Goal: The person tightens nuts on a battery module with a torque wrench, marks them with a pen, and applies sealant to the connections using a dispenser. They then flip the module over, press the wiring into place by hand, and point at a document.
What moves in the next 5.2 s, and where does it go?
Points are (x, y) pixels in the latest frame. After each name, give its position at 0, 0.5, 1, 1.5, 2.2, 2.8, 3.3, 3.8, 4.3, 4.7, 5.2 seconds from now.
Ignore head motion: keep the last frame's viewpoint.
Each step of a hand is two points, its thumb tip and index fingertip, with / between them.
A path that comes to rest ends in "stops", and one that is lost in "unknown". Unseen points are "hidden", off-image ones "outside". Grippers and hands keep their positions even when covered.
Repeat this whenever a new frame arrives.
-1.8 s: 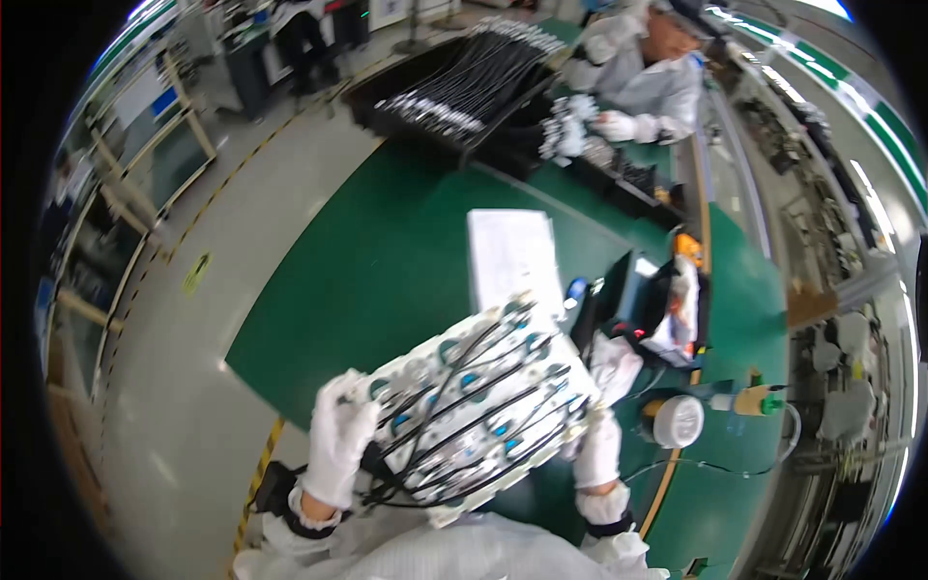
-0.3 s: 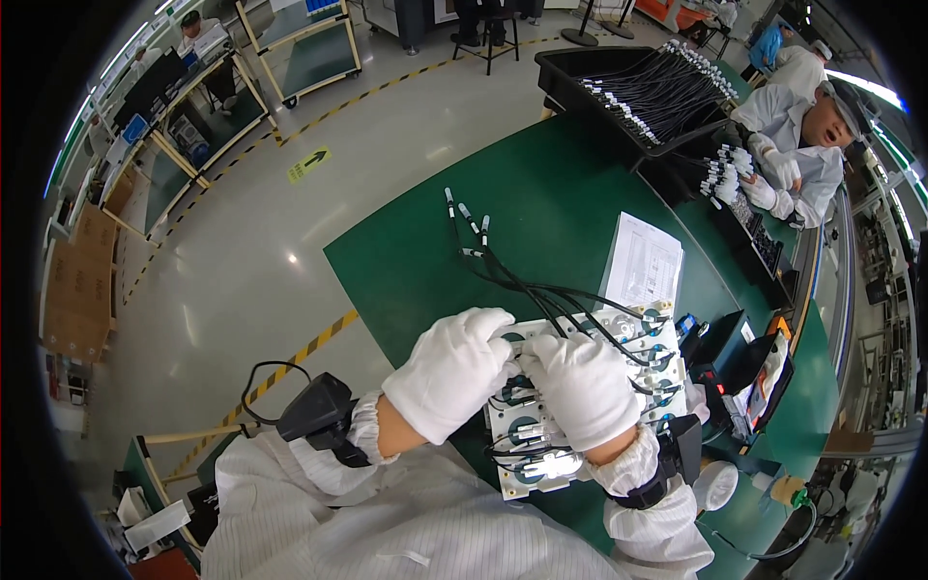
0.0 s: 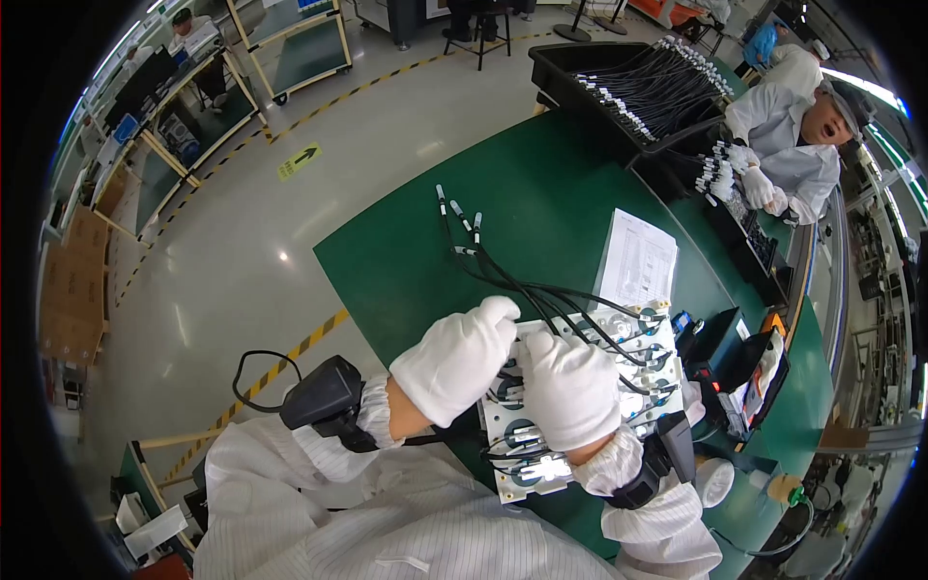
left hand: (497, 346)/(493, 338) (548, 340)/(514, 269) (501, 412)/(509, 398) (506, 389)/(492, 387) (491, 347)/(521, 333) (502, 452)/(494, 442) (503, 430)/(501, 424) (496, 469)/(500, 461) (512, 471)/(506, 467) (513, 480)/(506, 479) (509, 458)/(510, 425)
right hand: (538, 354)/(543, 356) (421, 476)/(438, 468) (546, 415)/(552, 397) (527, 395)/(547, 394) (552, 455)/(550, 434) (546, 444)/(554, 437) (538, 444)/(542, 438) (518, 507)/(545, 473) (539, 485)/(536, 477) (538, 494)/(533, 489) (769, 510)/(767, 506)

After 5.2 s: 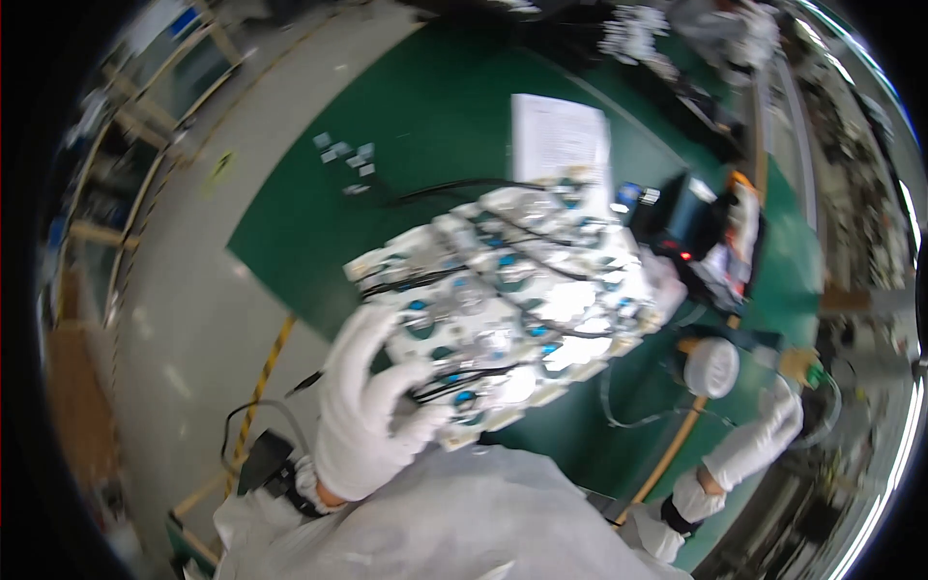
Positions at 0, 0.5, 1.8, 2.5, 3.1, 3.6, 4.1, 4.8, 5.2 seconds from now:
white battery module with blue cells and black cables: (505, 304) (509, 310) (472, 320) (477, 321) (489, 313) stops
sealant dispenser syringe with green cap: (793, 365) (796, 361) (442, 391) (441, 396) (475, 464) (477, 456) (499, 454) (522, 485) (525, 490)
left hand: (439, 405)/(419, 368) (445, 401)/(424, 397) (402, 330)/(384, 301) (399, 332)/(382, 300) (450, 411)/(437, 397) (444, 414)/(434, 403) (450, 409)/(433, 402) (440, 418)/(442, 407) (440, 419)/(442, 408)
right hand: (785, 394)/(781, 388) (783, 345)/(789, 332) (443, 362)/(449, 358) (435, 362)/(438, 360) (450, 446)/(482, 429) (444, 439)/(470, 427) (452, 443)/(508, 407) (469, 491)/(527, 452) (469, 491)/(526, 456)

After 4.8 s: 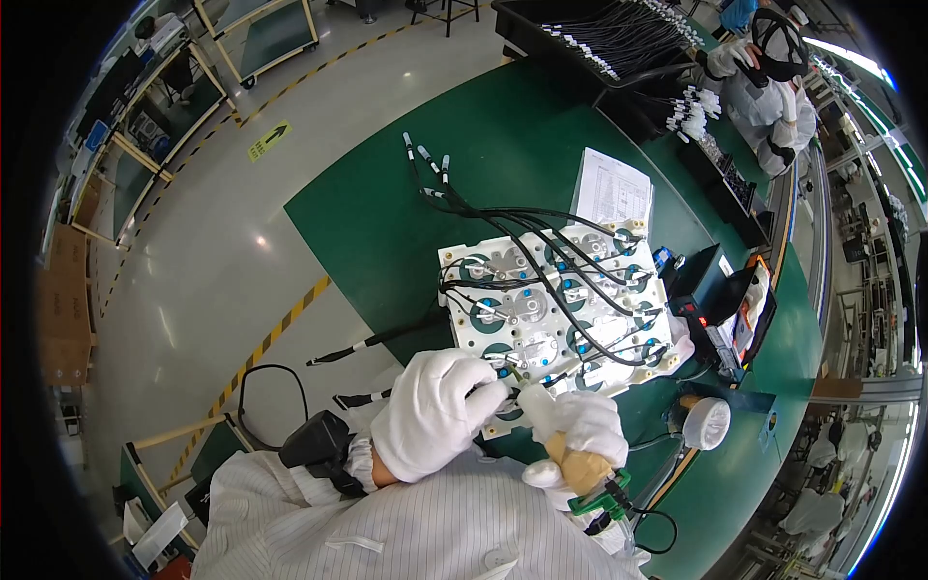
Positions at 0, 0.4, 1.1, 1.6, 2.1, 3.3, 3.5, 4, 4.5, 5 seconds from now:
sealant dispenser syringe with green cap: (576, 457) (572, 464) (631, 454) (621, 449) (617, 453) (596, 246) (600, 248) (649, 277) (605, 289) (612, 297)
left hand: (485, 406)/(492, 395) (485, 406)/(492, 395) (486, 394)/(479, 386) (475, 394)/(471, 384) (478, 391)/(477, 379) (500, 418)/(489, 404) (491, 427)/(495, 406) (500, 416)/(488, 403) (503, 411)/(484, 403) (491, 414)/(489, 402)
right hand: (499, 476)/(567, 443) (497, 477)/(564, 447) (625, 477)/(635, 432) (611, 480)/(615, 428) (595, 482)/(611, 430) (571, 224)/(583, 216) (577, 230)/(586, 219) (671, 267)/(646, 242) (561, 297)/(581, 270) (563, 302)/(579, 272)

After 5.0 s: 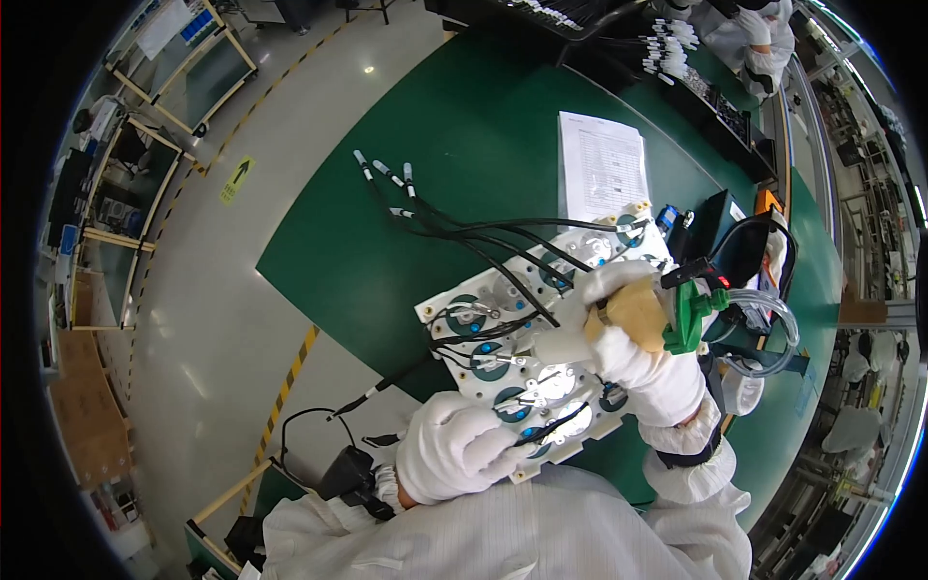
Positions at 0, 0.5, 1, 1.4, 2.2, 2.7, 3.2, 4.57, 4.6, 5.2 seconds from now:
white battery module with blue cells and black cables: (545, 342) (548, 342) (549, 341) (546, 339) (552, 344) (552, 343) (553, 344) (547, 322) (548, 316) (534, 322)
sealant dispenser syringe with green cap: (624, 322) (635, 357) (636, 352) (646, 320) (545, 337) (543, 329) (543, 329) (845, 449) (845, 457) (847, 425)
left hand: (516, 446)/(511, 438) (520, 446)/(510, 435) (521, 446)/(511, 435) (508, 452)/(512, 432) (510, 456)/(514, 438) (506, 457)/(512, 436) (508, 448)/(505, 434) (480, 214)/(505, 211) (489, 212)/(514, 221) (401, 254)/(383, 209)
right hand: (566, 343)/(580, 293) (594, 380)/(596, 331) (611, 368)/(597, 324) (634, 312)/(612, 289) (481, 373)/(501, 345) (476, 372)/(501, 350) (478, 367)/(499, 346) (860, 455)/(842, 410) (858, 467)/(843, 423) (856, 423)/(849, 403)

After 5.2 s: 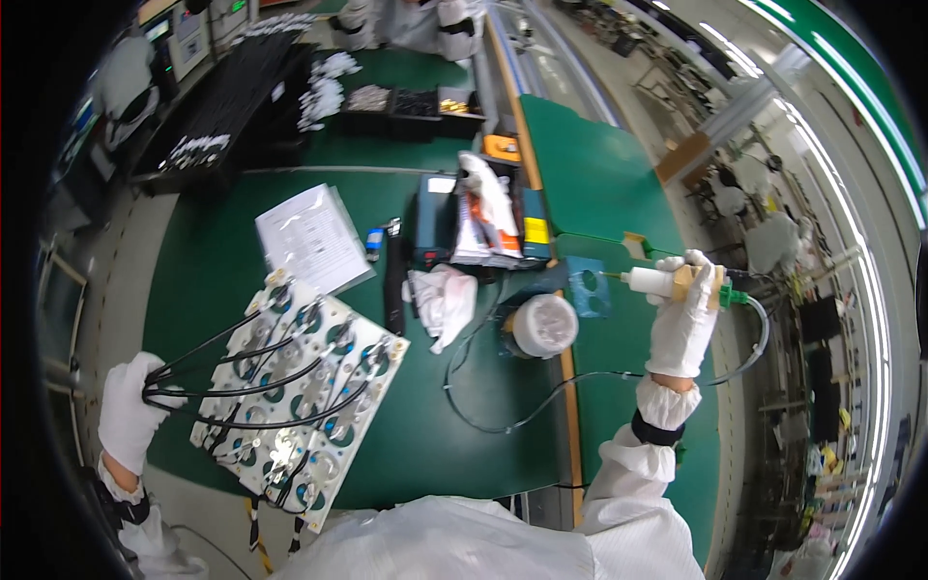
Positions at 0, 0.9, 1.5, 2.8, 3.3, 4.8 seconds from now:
white battery module with blue cells and black cables: (297, 399) (316, 393) (315, 435) (261, 360) (331, 440) (280, 365)
sealant dispenser syringe with green cap: (682, 284) (613, 272) stops
left hand: (183, 401)/(159, 378) (347, 487)/(253, 461) (304, 554)/(235, 462) (256, 446)/(255, 451) (295, 524)/(285, 506) (499, 446)/(460, 378)
right hand: (710, 266)/(689, 254) (419, 337)/(402, 334) (427, 405)/(425, 397) (336, 359)/(348, 347) (415, 426)/(421, 423) (352, 444)/(346, 440)

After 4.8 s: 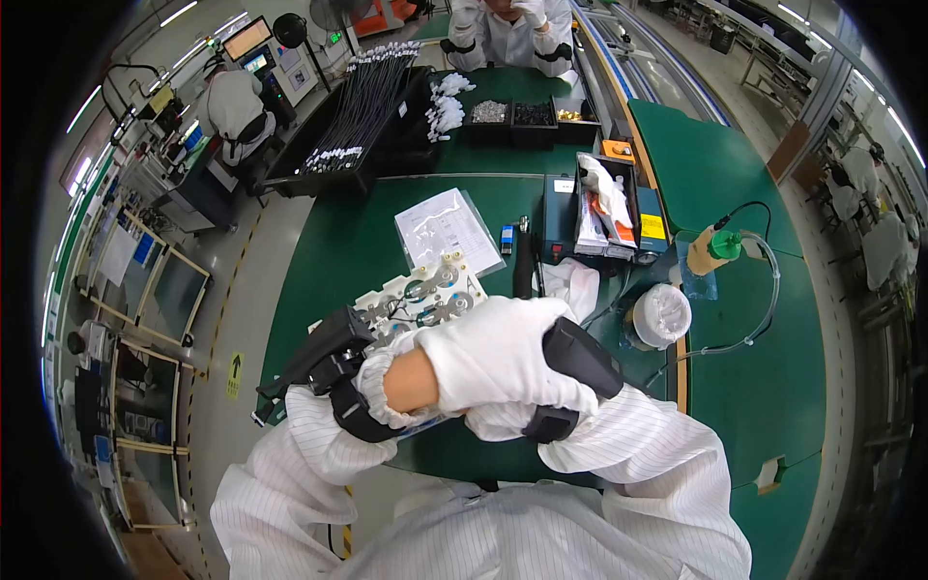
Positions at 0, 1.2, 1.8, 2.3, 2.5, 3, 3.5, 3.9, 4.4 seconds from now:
white battery module with blue cells and black cables: (399, 322) (414, 354) (434, 370) (429, 363) (421, 369) (415, 376) (410, 383) (405, 389) (414, 380)
left hand: (584, 406)/(558, 345) (415, 301)/(412, 294) (444, 270)/(436, 264) (421, 294)/(415, 285) (423, 294)/(414, 294) (436, 253)/(422, 247) (408, 285)/(395, 272) (403, 343)/(399, 325) (480, 399)/(435, 341)
right hand: (453, 392)/(449, 395) (441, 288)/(435, 269) (460, 278)/(453, 256) (449, 276)/(438, 271) (433, 282)/(428, 271) (433, 251)/(434, 230) (449, 257)/(448, 241) (437, 312)/(435, 298) (504, 395)/(500, 369)

